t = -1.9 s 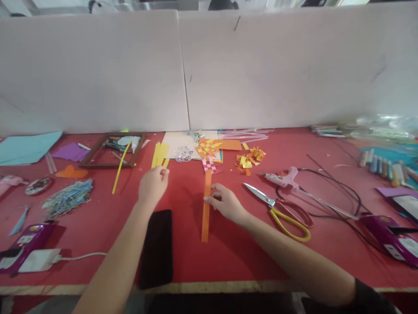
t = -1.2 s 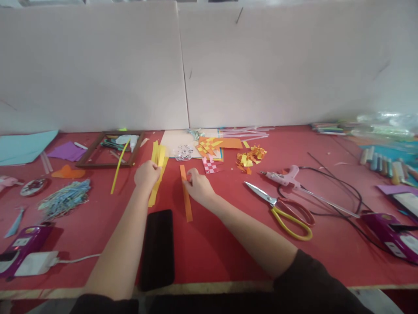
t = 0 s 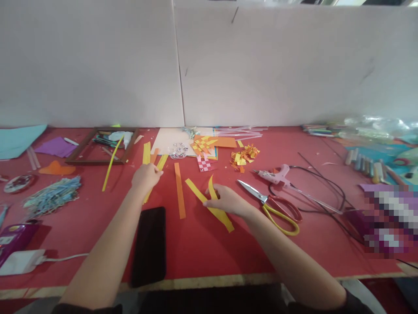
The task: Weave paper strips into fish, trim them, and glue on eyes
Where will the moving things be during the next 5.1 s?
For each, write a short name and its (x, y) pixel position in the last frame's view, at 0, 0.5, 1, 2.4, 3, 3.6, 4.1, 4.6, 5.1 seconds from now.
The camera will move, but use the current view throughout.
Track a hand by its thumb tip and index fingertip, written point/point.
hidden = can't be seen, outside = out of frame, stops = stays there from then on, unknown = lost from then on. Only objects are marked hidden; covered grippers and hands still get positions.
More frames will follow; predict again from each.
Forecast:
yellow paper strip: (219, 202) (221, 208) (220, 204) (218, 194) (215, 190) (212, 182) (212, 182) (212, 183) (214, 218)
yellow paper strip: (161, 163) (162, 164) (165, 178) (203, 208) stops
left hand: (161, 172)/(158, 167) (160, 172)/(156, 169) (170, 167)/(169, 168) (211, 198)/(209, 190) (213, 202)/(210, 188) (203, 186)/(201, 180) (202, 185)/(200, 180) (201, 185)/(200, 182) (215, 210)/(216, 208)
right hand: (204, 201)/(210, 196) (213, 204)/(219, 206) (215, 199)/(217, 204) (219, 187)/(223, 177) (222, 183)/(227, 182) (225, 181)/(228, 181) (225, 181)/(226, 182) (225, 181)/(227, 183) (219, 197)/(222, 200)

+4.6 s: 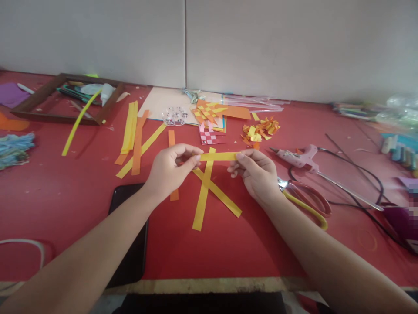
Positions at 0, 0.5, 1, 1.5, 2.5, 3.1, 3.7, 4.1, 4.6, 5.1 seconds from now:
yellow paper strip: (219, 156) (219, 203) (210, 208) (206, 207) (194, 179) (190, 184) stops
yellow paper strip: (204, 188) (204, 188) (204, 188) (204, 188) (212, 182) (217, 172) (226, 170) (229, 167) (210, 182) (211, 172)
left hand: (204, 157)/(201, 155) (222, 193)/(221, 191) (218, 190)/(213, 192) (215, 183)/(206, 188) (196, 159)/(191, 149) (221, 176)/(213, 176) (217, 182)/(220, 177) (215, 176)/(218, 163) (215, 160)/(222, 171) (218, 172)/(218, 169)
right hand: (238, 154)/(239, 159) (228, 175)/(232, 180) (219, 180)/(224, 183) (222, 181)/(226, 184) (221, 175)/(215, 171) (229, 168)/(224, 167) (232, 165)/(224, 163) (233, 168)/(225, 158) (233, 176)/(212, 174) (234, 173)/(223, 159)

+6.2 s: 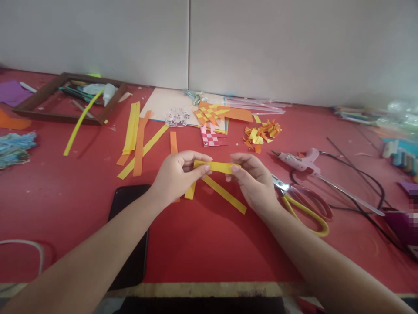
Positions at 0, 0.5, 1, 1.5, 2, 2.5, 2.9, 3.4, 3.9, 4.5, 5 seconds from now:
yellow paper strip: (216, 167) (216, 163) (224, 175) (207, 208) (208, 210) (210, 211) (208, 207) (196, 183) stops
yellow paper strip: (214, 185) (214, 185) (214, 185) (214, 185) (214, 185) (214, 185) (214, 185) (212, 183) (210, 180) (225, 172) (209, 186)
left hand: (212, 167)/(210, 162) (209, 163)/(206, 155) (212, 180)/(216, 164) (220, 189)/(214, 195) (222, 193)/(213, 197) (222, 190)/(215, 193) (222, 186)/(215, 191) (196, 164)/(192, 159) (195, 172)/(189, 171) (216, 164)/(206, 165) (210, 161)/(202, 146)
right hand: (232, 167)/(233, 158) (236, 160)/(240, 159) (237, 164)/(244, 163) (224, 182)/(226, 178) (221, 183)/(224, 188) (220, 184)/(224, 188) (223, 182)/(226, 185) (211, 189)/(209, 177) (218, 179)/(215, 179) (231, 180)/(227, 177) (214, 203)/(216, 205)

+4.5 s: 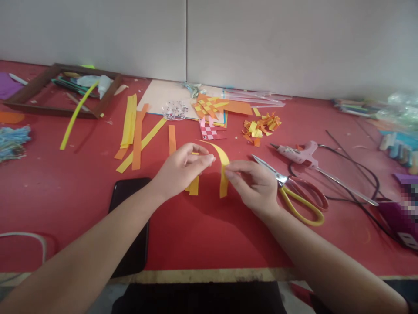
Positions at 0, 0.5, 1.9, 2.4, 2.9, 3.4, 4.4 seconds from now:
yellow paper strip: (224, 164) (208, 177) (212, 154) (215, 153) (228, 174) (215, 205) (209, 195)
left hand: (214, 156)/(205, 157) (208, 153)/(200, 139) (202, 143)/(198, 142) (202, 144)/(198, 146) (219, 185)/(215, 176) (223, 189)/(213, 193) (217, 177)/(207, 186)
right hand: (229, 172)/(226, 168) (213, 194)/(214, 196) (231, 159)/(237, 154) (233, 155)/(239, 155) (243, 153)/(254, 151) (220, 177)/(228, 171) (223, 173)/(236, 170)

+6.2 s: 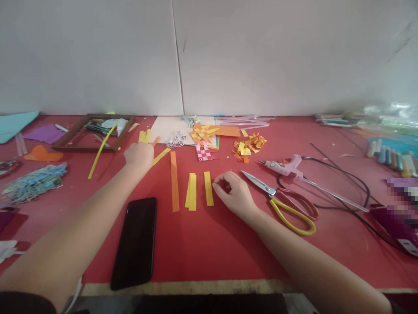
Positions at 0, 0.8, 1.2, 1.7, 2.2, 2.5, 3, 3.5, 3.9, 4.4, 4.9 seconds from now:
yellow paper strip: (189, 191) (189, 191) (189, 191) (189, 191) (189, 191) (189, 191) (196, 186) (203, 186) (201, 183) stops
yellow paper strip: (193, 192) (193, 192) (193, 192) (193, 192) (193, 192) (193, 192) (200, 187) (206, 186) (205, 183) stops
orange paper strip: hidden (145, 139) (128, 149) (175, 183) (165, 186) (167, 186) (164, 190) (163, 195) (192, 198) (209, 199) (205, 182)
orange paper strip: hidden (146, 137) (127, 159) (179, 181) (176, 182) (179, 181) (177, 183) stops
long yellow paper strip: (154, 161) (146, 167) (142, 172) stops
yellow paper strip: (148, 137) (151, 143) (150, 153) stops
right hand: (217, 184)/(217, 185) (217, 183)/(217, 185) (217, 183)/(217, 185) (217, 183)/(217, 185) (218, 183)/(216, 185) (206, 200)/(200, 194) (202, 207)/(194, 201) (209, 202)/(204, 203) (219, 184)/(215, 186) (213, 199)/(207, 202) (219, 182)/(229, 195)

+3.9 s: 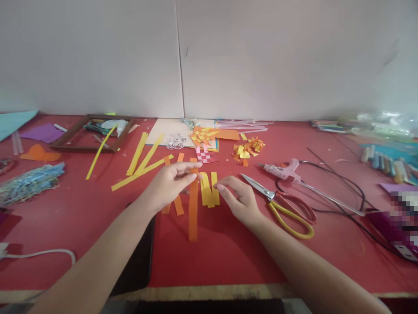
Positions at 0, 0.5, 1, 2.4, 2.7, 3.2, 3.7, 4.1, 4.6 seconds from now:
orange paper strip: (193, 201) (214, 207) (209, 187) (213, 183) (201, 216) (197, 218) (198, 216) (208, 211) (211, 216)
left hand: (196, 174)/(200, 165) (202, 177)/(203, 180) (198, 181)/(203, 181) (202, 186)/(202, 182) (210, 201)/(210, 204) (209, 201)/(203, 208) (208, 196)/(202, 202) (211, 193)/(207, 196) (178, 176)/(173, 171)
right hand: (219, 186)/(215, 188) (213, 201)/(207, 204) (219, 184)/(228, 198) (225, 176)/(232, 170) (216, 189)/(220, 184) (211, 193)/(213, 197) (213, 196)/(217, 199) (211, 191)/(213, 189) (213, 191)/(217, 193)

